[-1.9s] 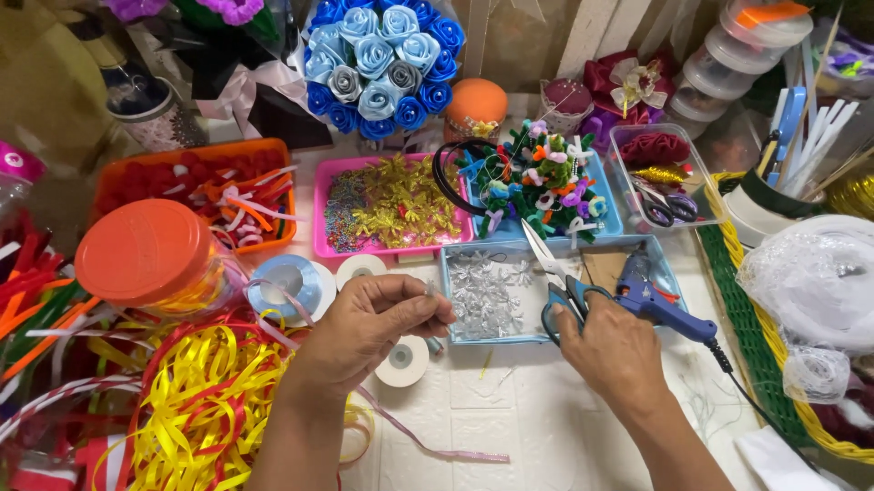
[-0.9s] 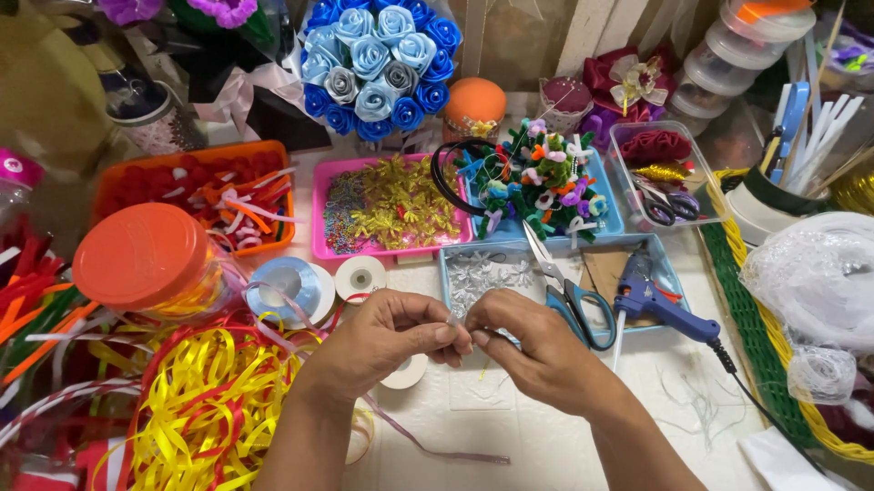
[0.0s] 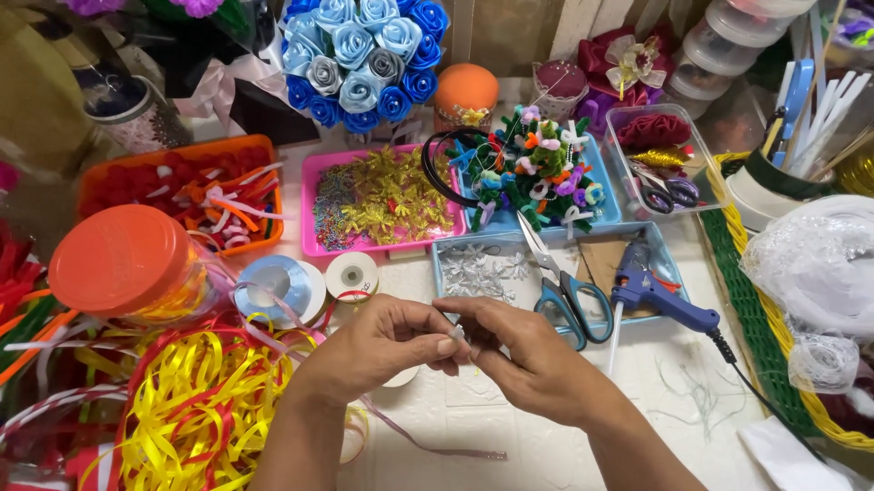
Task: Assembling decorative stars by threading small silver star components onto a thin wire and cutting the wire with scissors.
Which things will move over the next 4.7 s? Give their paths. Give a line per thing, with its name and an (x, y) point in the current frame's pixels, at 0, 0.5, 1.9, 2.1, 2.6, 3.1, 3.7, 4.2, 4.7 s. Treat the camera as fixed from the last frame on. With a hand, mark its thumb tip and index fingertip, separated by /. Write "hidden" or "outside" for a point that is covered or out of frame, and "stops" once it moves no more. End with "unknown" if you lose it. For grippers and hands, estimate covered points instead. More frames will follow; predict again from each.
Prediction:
small silver star piece on thin wire: (459, 336) (473, 345) (508, 349) (502, 320) (545, 384) (492, 312) (488, 305) hidden hidden
left hand: (456, 343)/(465, 355) (468, 353)/(475, 365) (503, 346)/(512, 356) (492, 318)/(503, 321) (532, 387)/(536, 401) (482, 310)/(493, 312) (479, 305)/(485, 310) (489, 360)/(486, 364) (501, 373)/(490, 385)
right hand: (477, 346)/(441, 305) (486, 343)/(493, 353) (534, 310)/(552, 330) (542, 319)/(557, 335) (526, 324)/(540, 339) (517, 317)/(535, 330) (512, 323)/(528, 334) (502, 357)/(516, 360) (501, 363)/(509, 365)

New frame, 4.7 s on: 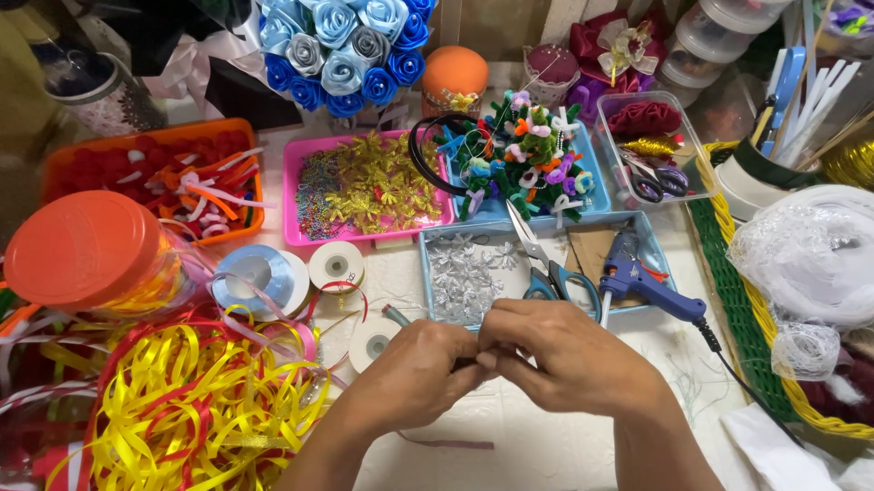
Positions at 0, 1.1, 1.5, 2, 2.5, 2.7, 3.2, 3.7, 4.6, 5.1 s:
small silver star piece on thin wire: hidden (469, 307) (480, 326) (493, 351) (476, 303) (473, 302) (467, 292) (474, 306) stops
left hand: (488, 365)/(477, 377) (466, 306)/(476, 302) (467, 333)/(474, 329) (493, 352)/(491, 350) (472, 308)/(480, 305) (469, 308)/(477, 308) (464, 300)/(473, 290) (477, 316)/(488, 319) (474, 309)/(484, 313) (471, 310)/(483, 310)
right hand: (488, 355)/(496, 358) (485, 323)/(492, 327) (481, 347)/(500, 354) (505, 312)/(524, 327) (498, 330)/(503, 345) (490, 329)/(503, 343) (482, 309)/(466, 264) (481, 298)/(478, 304) stops

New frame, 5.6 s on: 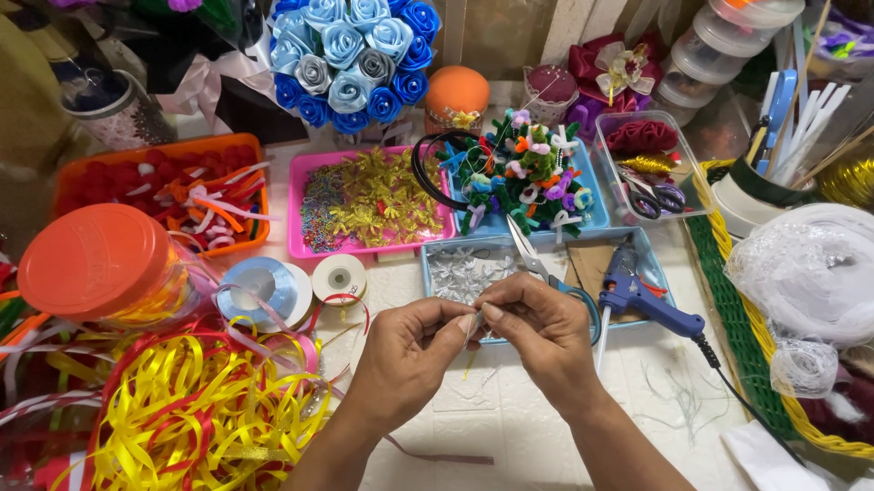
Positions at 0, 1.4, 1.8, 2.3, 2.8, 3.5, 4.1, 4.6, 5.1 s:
small silver star piece on thin wire: (478, 312) (465, 296) (476, 301) (471, 303) (462, 308) (460, 306) (455, 306) (452, 307) (470, 303)
left hand: (471, 319)/(486, 320) (453, 305)/(462, 300) (467, 311)/(478, 309) (463, 305)/(468, 324) (453, 302)/(464, 314) (451, 292)/(465, 298) (448, 290)/(459, 294) (441, 289)/(451, 300) (460, 299)/(467, 301)
right hand: (486, 309)/(484, 310) (474, 312)/(456, 281) (475, 310)/(469, 307) (470, 314)/(474, 316) (471, 310)/(482, 327) (469, 311)/(479, 331) (472, 317)/(473, 340) (473, 328)/(474, 344) (474, 310)/(481, 321)

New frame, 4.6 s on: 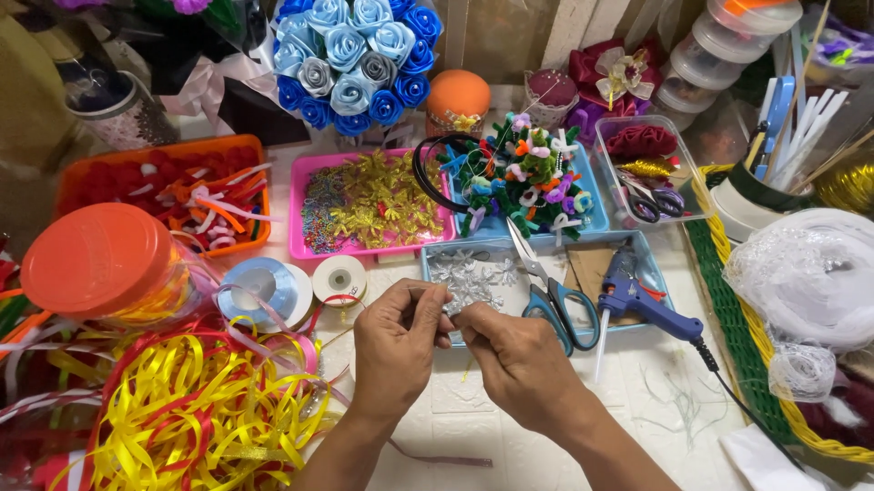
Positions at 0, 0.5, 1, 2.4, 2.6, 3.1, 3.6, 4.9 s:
small silver star piece on thin wire: (452, 308) (470, 304) (487, 305) (469, 377) (460, 395) (472, 386) (488, 391) (477, 393)
left hand: (441, 290)/(451, 302) (460, 300)/(467, 303) (486, 323)/(494, 314) (463, 376)/(465, 374) (460, 386)/(465, 384) (472, 388)/(478, 381) (486, 406)/(490, 369) (468, 394)/(480, 375)
right hand: (473, 329)/(473, 345) (474, 311)/(481, 323) (490, 316)/(494, 325) (482, 386)/(477, 373) (464, 401)/(461, 372) (479, 373)/(486, 387) (499, 371)/(503, 383) (489, 378)/(493, 394)

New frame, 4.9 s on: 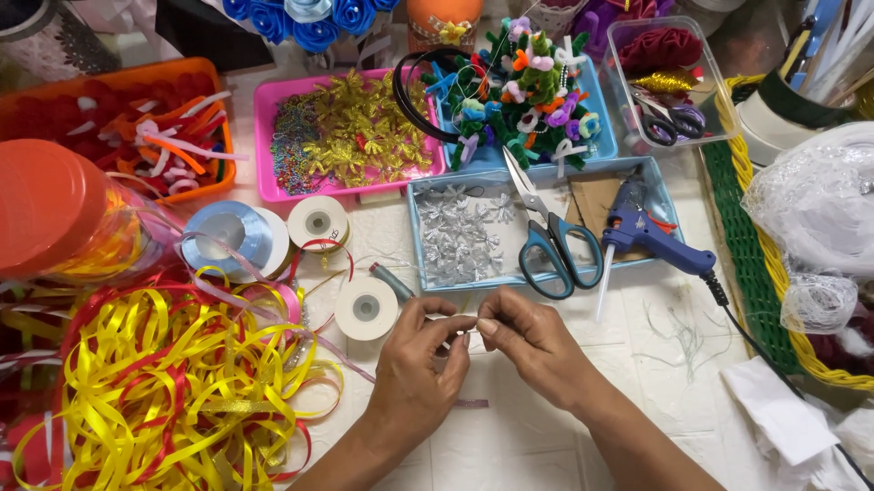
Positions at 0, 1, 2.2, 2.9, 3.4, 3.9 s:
small silver star piece on thin wire: (468, 336) (483, 364) (479, 368) (472, 361) (465, 366) (470, 381)
left hand: (458, 337)/(471, 317) (484, 362)/(483, 352) (476, 353)/(483, 370) (466, 344)/(479, 344) (467, 346)/(440, 333) (476, 362)/(450, 336)
right hand: (480, 320)/(485, 336) (495, 317)/(502, 332) (489, 324)/(498, 346) (493, 341)/(487, 329) (496, 342)/(496, 337) (514, 337)/(512, 340)

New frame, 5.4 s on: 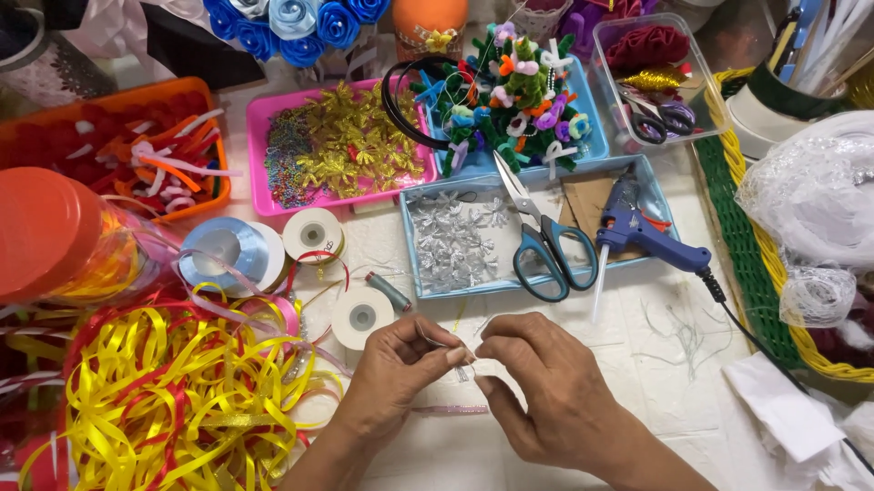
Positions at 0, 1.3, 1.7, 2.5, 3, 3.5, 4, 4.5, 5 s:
small silver star piece on thin wire: (464, 368) (470, 370) (474, 365) (475, 360) (470, 355) (476, 350) (474, 357) stops
right hand: (485, 373)/(483, 351) (467, 354)/(472, 366) (478, 356)/(479, 367) (475, 354)/(479, 365) (468, 353)/(470, 363) (478, 348)/(481, 360) (472, 353)/(475, 363) (470, 353)/(477, 364) (490, 340)/(476, 341)

